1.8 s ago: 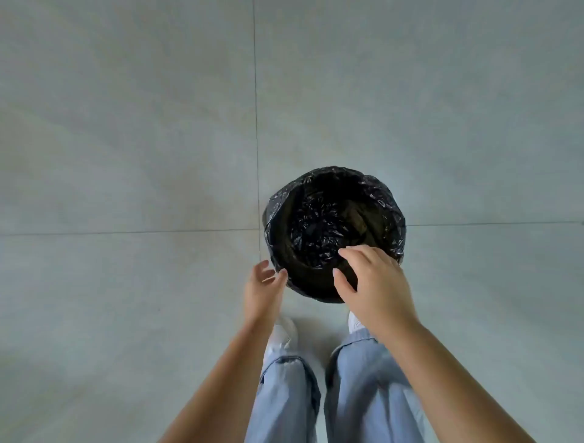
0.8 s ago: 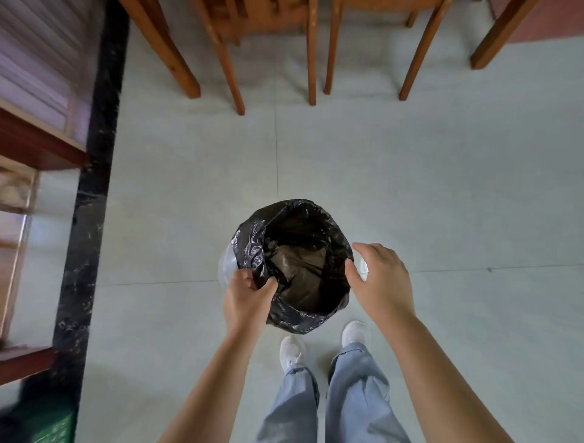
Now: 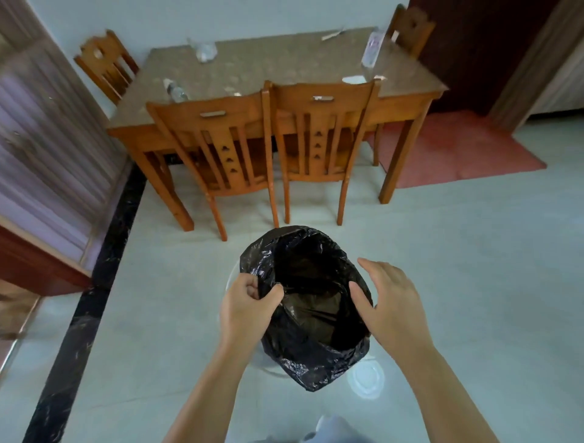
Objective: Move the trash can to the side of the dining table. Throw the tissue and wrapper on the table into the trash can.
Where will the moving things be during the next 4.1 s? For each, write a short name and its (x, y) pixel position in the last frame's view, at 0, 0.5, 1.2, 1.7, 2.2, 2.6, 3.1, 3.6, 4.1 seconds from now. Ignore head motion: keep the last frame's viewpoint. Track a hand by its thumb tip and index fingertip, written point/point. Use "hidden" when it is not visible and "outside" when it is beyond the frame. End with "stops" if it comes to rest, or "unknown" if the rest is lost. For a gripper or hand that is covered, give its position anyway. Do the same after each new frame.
trash can with black liner: (304, 306) (391, 216) (432, 132) (468, 69) (428, 12) outside (363, 5) (368, 5) (374, 7)
small crumpled white tissue: (379, 78) (379, 78) (379, 78) (379, 78) (379, 78) (379, 78) (379, 78) (380, 81) (396, 47)
left hand: (279, 284)/(253, 295) (364, 189)/(346, 197) (426, 112)/(413, 115) (465, 47)/(456, 49) (422, 1)/(418, 4) outside (361, 6)/(361, 10) (366, 6)/(365, 11) (369, 3)/(366, 11)
right hand: (353, 282)/(358, 260) (458, 209)/(462, 193) (480, 123)/(484, 117) (512, 48)/(513, 43) (466, 13)/(466, 7) (415, 20)/(412, 16) (386, 59)/(381, 60) (380, 80)/(378, 81) (396, 54)/(401, 48)

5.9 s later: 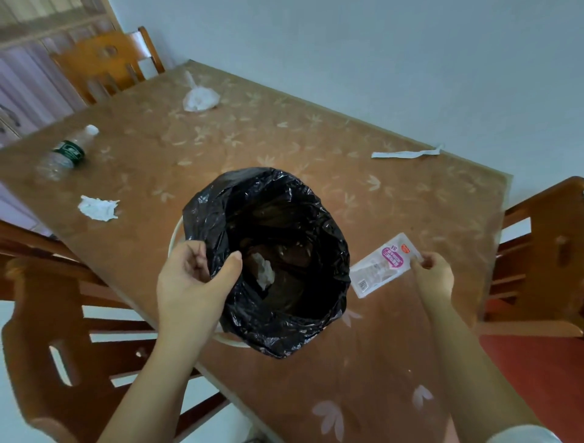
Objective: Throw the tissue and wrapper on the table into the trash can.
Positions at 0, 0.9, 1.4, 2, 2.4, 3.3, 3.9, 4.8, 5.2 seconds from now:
trash can with black liner: (265, 261) (287, 292) (347, 335) outside outside (583, 176) (518, 141) (507, 131) (513, 147)
pink and clear snack wrapper: (384, 265) (395, 240) (418, 199) stops
long white paper strip wrapper: (406, 153) (406, 153) (406, 153) (406, 153) (406, 153) (406, 153) (406, 153) (410, 176) (422, 183)
left hand: (234, 252)/(208, 267) (260, 272)/(233, 287) (314, 317)/(299, 316) outside outside (575, 163)/(549, 183) (521, 135)/(508, 154) (514, 128)/(504, 145) (516, 145)/(510, 159)
right hand: (416, 263)/(417, 258) (457, 270)/(457, 270) (432, 377)/(433, 357) outside outside outside/(580, 195) (481, 150)/(471, 144) (434, 158)/(429, 158) (441, 171)/(438, 170)

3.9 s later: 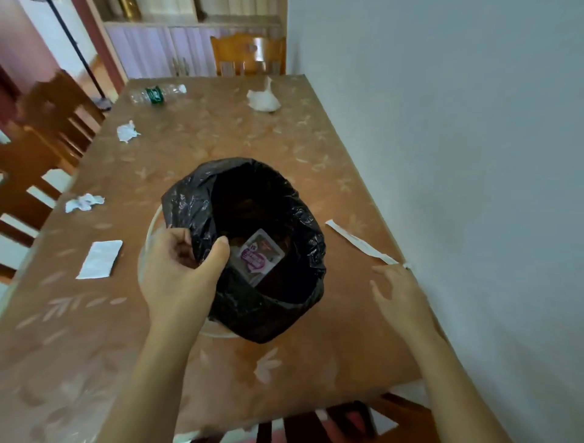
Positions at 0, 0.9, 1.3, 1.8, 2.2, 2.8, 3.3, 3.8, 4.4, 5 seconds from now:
trash can with black liner: (243, 248) (303, 248) (298, 272) (294, 290) (293, 296) (281, 303) (125, 349) outside outside outside
long white paper strip wrapper: (362, 245) (357, 272) (359, 288) (362, 272) (359, 224) (89, 390) stops
left hand: (222, 236)/(200, 246) (284, 241)/(262, 252) (271, 262)/(254, 272) (259, 278)/(246, 287) (265, 276)/(244, 286) (246, 286)/(228, 301) (52, 366)/(43, 386) outside outside outside
right hand: (373, 281)/(373, 267) (382, 270)/(380, 266) (374, 288)/(375, 284) (383, 293)/(382, 292) (375, 247)/(380, 245) (292, 288)/(287, 284) (225, 270)/(216, 256) outside outside outside

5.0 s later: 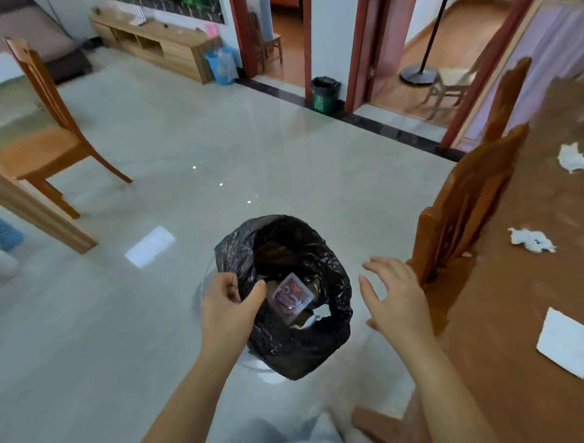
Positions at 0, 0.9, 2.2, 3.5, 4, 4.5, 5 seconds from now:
trash can with black liner: (283, 296) (388, 89) outside outside outside outside (507, 2)
flat folded white tissue: (563, 342) (563, 342) (563, 334) outside (535, 236) stops
left hand: (258, 280)/(236, 296) (372, 69)/(356, 78) outside outside outside outside/(573, 26) outside/(476, 2)
right hand: (362, 279)/(362, 267) (468, 151)/(475, 144) (560, 342)/(569, 341) outside outside outside (545, 91)/(560, 86)

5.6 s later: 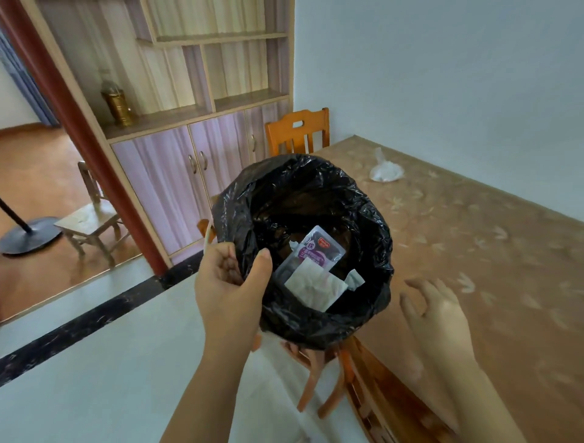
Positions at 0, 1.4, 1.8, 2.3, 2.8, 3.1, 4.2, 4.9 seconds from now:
trash can with black liner: (301, 250) (420, 246) (421, 252) (413, 255) (334, 203) (264, 160) (270, 148) (265, 136)
twisted crumpled white tissue: hidden (455, 407) (474, 401) (487, 305) (292, 202) stops
left hand: (263, 249)/(252, 259) (400, 229)/(392, 230) (402, 232)/(393, 234) (394, 232)/(380, 234) (312, 189)/(303, 196) (249, 153)/(241, 163) (263, 146)/(257, 146) (255, 130)/(251, 132)
right hand: (404, 296)/(405, 284) (461, 389)/(474, 387) (479, 383)/(483, 389) (481, 277)/(490, 275) (398, 223)/(406, 210) (347, 220)/(355, 207) (326, 258)/(335, 254) (325, 261)/(331, 262)

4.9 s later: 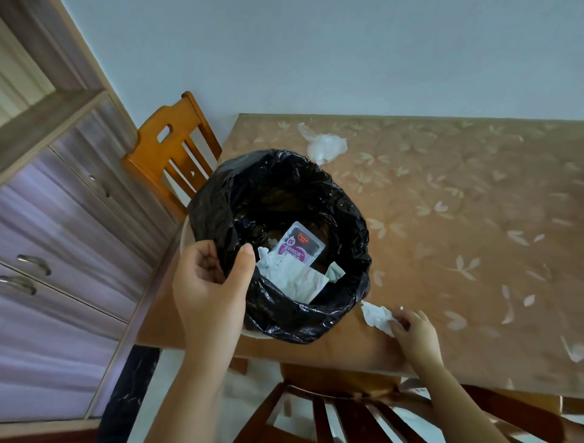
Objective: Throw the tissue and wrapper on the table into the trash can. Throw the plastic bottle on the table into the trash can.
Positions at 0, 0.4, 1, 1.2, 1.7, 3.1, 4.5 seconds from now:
trash can with black liner: (278, 246) (251, 249) (213, 247) (152, 249) outside (161, 180) (140, 175)
wide crumpled white tissue: (379, 317) (399, 270) (260, 243) (260, 243) (260, 243) (260, 243) hidden
plastic bottle with green label: (279, 265) (279, 265) (279, 265) (279, 265) (279, 265) (283, 265) (179, 200)
left hand: (244, 246)/(236, 253) (210, 242)/(201, 247) (176, 230)/(158, 246) (110, 236)/(92, 250) outside (147, 164)/(140, 167) (133, 151)/(125, 157)
right hand: (392, 320)/(394, 313) (412, 281)/(415, 279) (285, 228)/(281, 205) (263, 222)/(262, 198) (193, 300)/(199, 282) (274, 281)/(301, 273) (183, 204)/(192, 189)

